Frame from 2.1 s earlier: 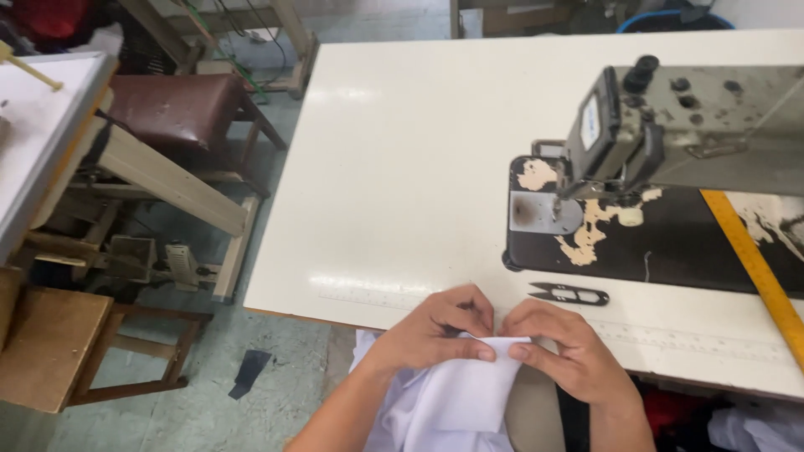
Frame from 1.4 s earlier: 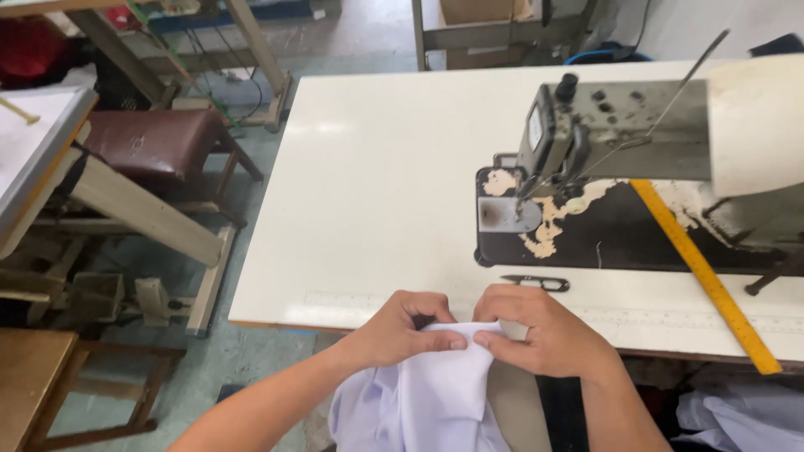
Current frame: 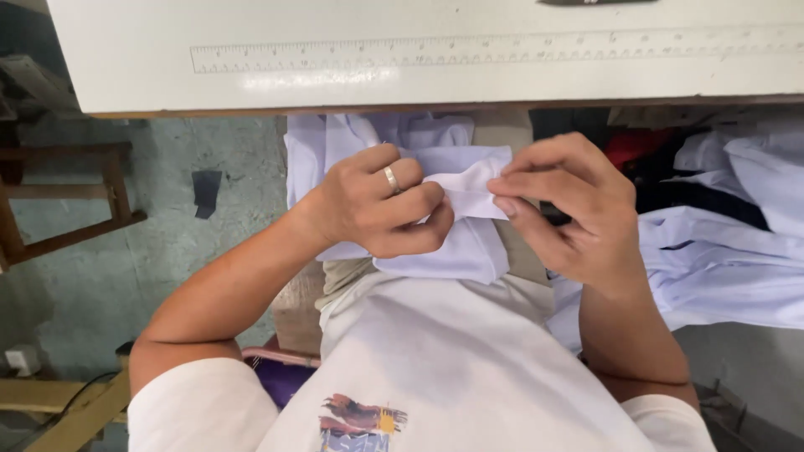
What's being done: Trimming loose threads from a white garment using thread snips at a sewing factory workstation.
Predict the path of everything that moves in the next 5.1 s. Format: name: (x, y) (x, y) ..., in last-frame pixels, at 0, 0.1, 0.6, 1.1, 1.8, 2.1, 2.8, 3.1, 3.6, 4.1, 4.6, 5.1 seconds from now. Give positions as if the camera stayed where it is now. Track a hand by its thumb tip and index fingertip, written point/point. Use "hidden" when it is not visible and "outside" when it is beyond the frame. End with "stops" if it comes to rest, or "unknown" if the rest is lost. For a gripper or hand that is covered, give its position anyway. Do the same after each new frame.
white garment: (415, 201) (413, 197) (425, 196) (420, 192) (418, 215) (411, 220) (414, 223) (410, 225) (409, 213) (405, 216) (404, 231) (404, 213)
left hand: (436, 189)/(430, 210) (434, 195)/(430, 213) (415, 191)/(419, 212) (425, 197)/(420, 216) (439, 185)/(448, 175) (451, 142)/(438, 178) (445, 140)/(436, 174) (454, 141)/(437, 185) (424, 126)/(407, 167) (406, 121)/(402, 164) (426, 149)/(424, 133) (423, 139)/(424, 128)
right hand: (501, 189)/(497, 183) (482, 187)/(480, 183) (544, 171)/(543, 173) (486, 186)/(487, 192) (490, 157)/(482, 170) (503, 162)/(510, 132) (517, 161)/(516, 163) (486, 163)/(491, 146) (533, 159)/(523, 166) (452, 140)/(454, 112) (448, 147)/(453, 117) (462, 130)/(446, 121)

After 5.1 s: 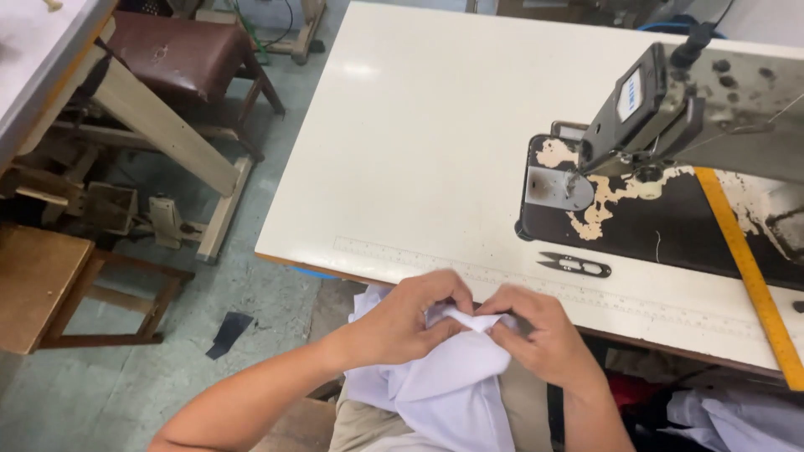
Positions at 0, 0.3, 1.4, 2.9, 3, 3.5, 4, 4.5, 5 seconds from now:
white garment: (440, 374) (424, 373) (449, 364) (449, 365) (451, 365) (450, 366) (454, 368) stops
black thread snips: (575, 265) (575, 265) (575, 265) (565, 345) (531, 366) (519, 361) (516, 362) (510, 364) (587, 340)
left hand: (465, 323)/(468, 315) (455, 341)/(459, 322) (458, 338)/(474, 353) (477, 340)/(484, 343) (480, 342)/(483, 346) (481, 343)/(484, 349) (481, 344)/(485, 350) (480, 347)/(481, 352) (485, 352)/(482, 353)
right hand: (489, 325)/(478, 316) (477, 349)/(464, 335) (501, 328)/(486, 330) (549, 337)/(551, 322) (518, 362)/(528, 341) (501, 360)/(509, 341) (501, 360)/(508, 343) (489, 362)/(510, 345) (559, 324)/(585, 310)

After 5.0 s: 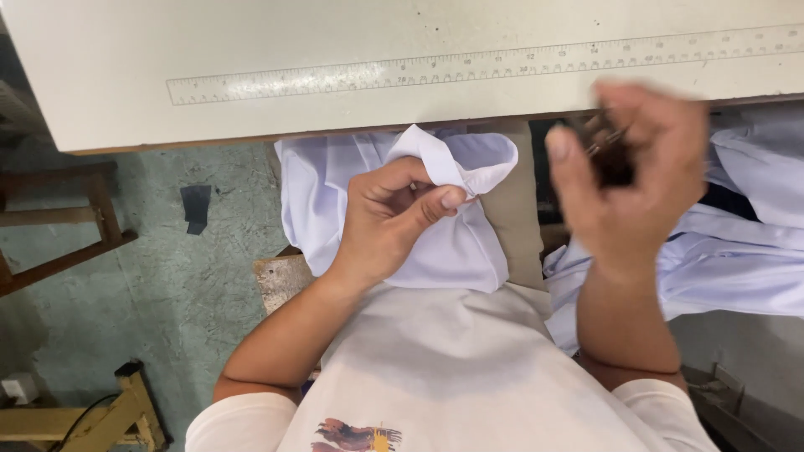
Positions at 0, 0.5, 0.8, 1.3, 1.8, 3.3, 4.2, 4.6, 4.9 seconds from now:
white garment: (425, 229) (418, 248) (411, 240) (406, 244) (396, 254) (394, 215) (403, 226) (406, 224) (407, 231)
black thread snips: (603, 142) outside outside outside outside outside (473, 129) (470, 131) outside
left hand: (457, 196)/(455, 196) (448, 181)/(436, 184) (433, 170)/(425, 171) (420, 162)/(414, 163) (388, 152)/(391, 146) (391, 85)/(388, 108) (409, 112)/(400, 133) (404, 114)/(412, 123) (396, 130)/(376, 41)
right hand: (559, 123)/(602, 91) (457, 167)/(431, 143) (441, 146)/(420, 139) (442, 162)/(449, 164) (417, 150)/(418, 149) outside (446, 140)/(462, 147) (446, 129)/(450, 141) outside

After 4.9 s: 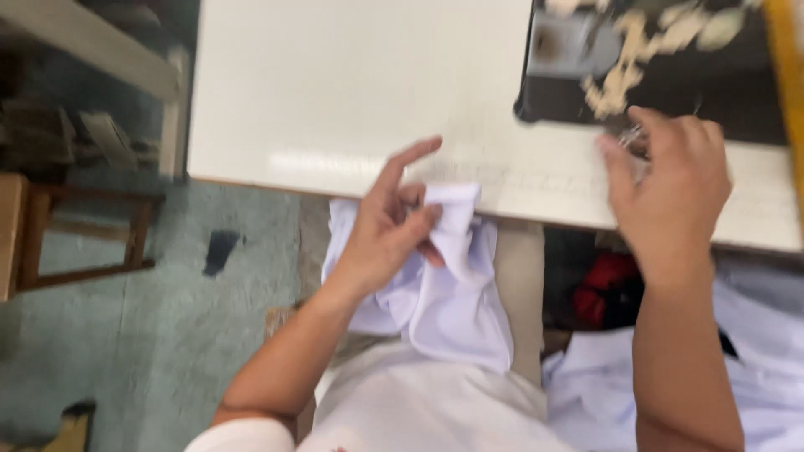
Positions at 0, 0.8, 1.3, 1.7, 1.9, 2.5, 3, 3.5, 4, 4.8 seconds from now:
white garment: (433, 282) (435, 320) (471, 305) (458, 286) (463, 276) (452, 223) (436, 237) (437, 230) (427, 239) (444, 253)
black thread snips: (632, 138) (616, 128) stops
left hand: (441, 204)/(438, 145) (477, 295)/(487, 284) (482, 278)/(483, 271) (469, 246)/(475, 238) (464, 217)/(468, 207) (431, 125)/(440, 143) (438, 133)/(449, 116) (443, 137)/(448, 105) (449, 150)/(449, 105) (412, 238)/(407, 255)
right hand: (596, 141)/(638, 106) (509, 287)/(511, 272) (573, 308)/(595, 315) (521, 293)/(555, 284) (532, 286)/(564, 282) (546, 138)/(556, 123) (438, 174)/(446, 147) (457, 156)/(463, 155) (462, 179)/(473, 185) (492, 268)/(506, 247)

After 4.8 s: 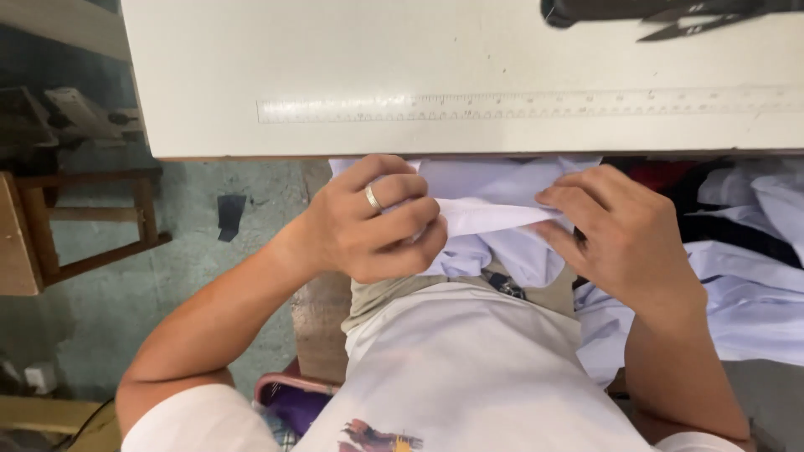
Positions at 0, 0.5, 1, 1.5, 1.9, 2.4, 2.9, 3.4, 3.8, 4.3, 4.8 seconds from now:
white garment: (471, 216) (453, 216) (458, 213) (466, 216) (471, 226) (461, 226) (465, 221) (482, 240) (478, 240) (477, 225) (470, 224)
left hand: (433, 209)/(429, 230) (434, 254)/(434, 256) (428, 250)/(426, 260) (421, 227)/(408, 235) (434, 233)/(447, 219) (463, 187)/(451, 226) (460, 181)/(455, 217) (468, 289)/(461, 303) (479, 240)/(471, 217) (463, 246)/(454, 261) (457, 242)/(434, 265)
right hand: (526, 221)/(542, 196) (457, 227)/(464, 229) (508, 240)/(504, 234) (502, 231)/(504, 232) (534, 233)/(525, 231) (488, 252)/(496, 226) (519, 222)/(519, 222) (514, 283)/(480, 229) (565, 207)/(571, 204) (503, 247)/(507, 246) (540, 225)/(542, 224)

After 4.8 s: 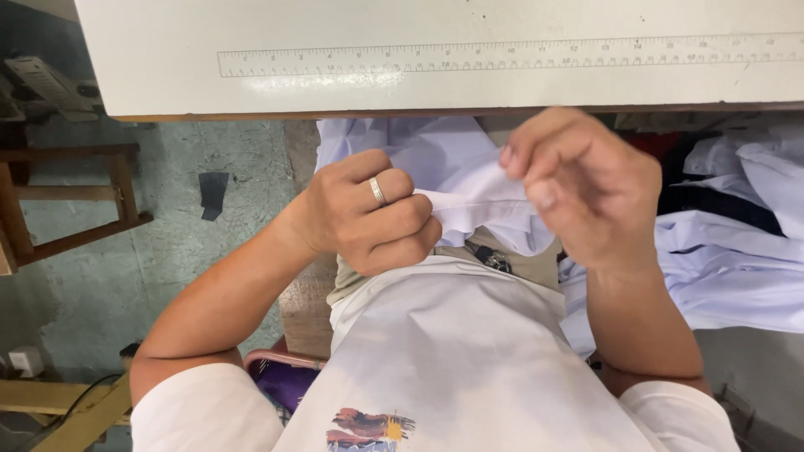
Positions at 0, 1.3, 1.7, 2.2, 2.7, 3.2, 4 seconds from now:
white garment: (446, 186) (454, 198) (434, 196) (438, 192) (438, 175) (467, 189) (435, 177)
left hand: (433, 205)/(410, 229) (449, 182)/(457, 203) (439, 155)/(449, 173) (445, 150)/(454, 170) (458, 231)/(464, 245) (447, 175)/(447, 178) (443, 230)/(441, 247)
right hand: (517, 184)/(519, 184) (505, 212)/(512, 153) (471, 240)/(476, 185) (473, 171)/(473, 169) (516, 229)/(484, 171) (544, 181)/(558, 176) (496, 199)/(499, 206)

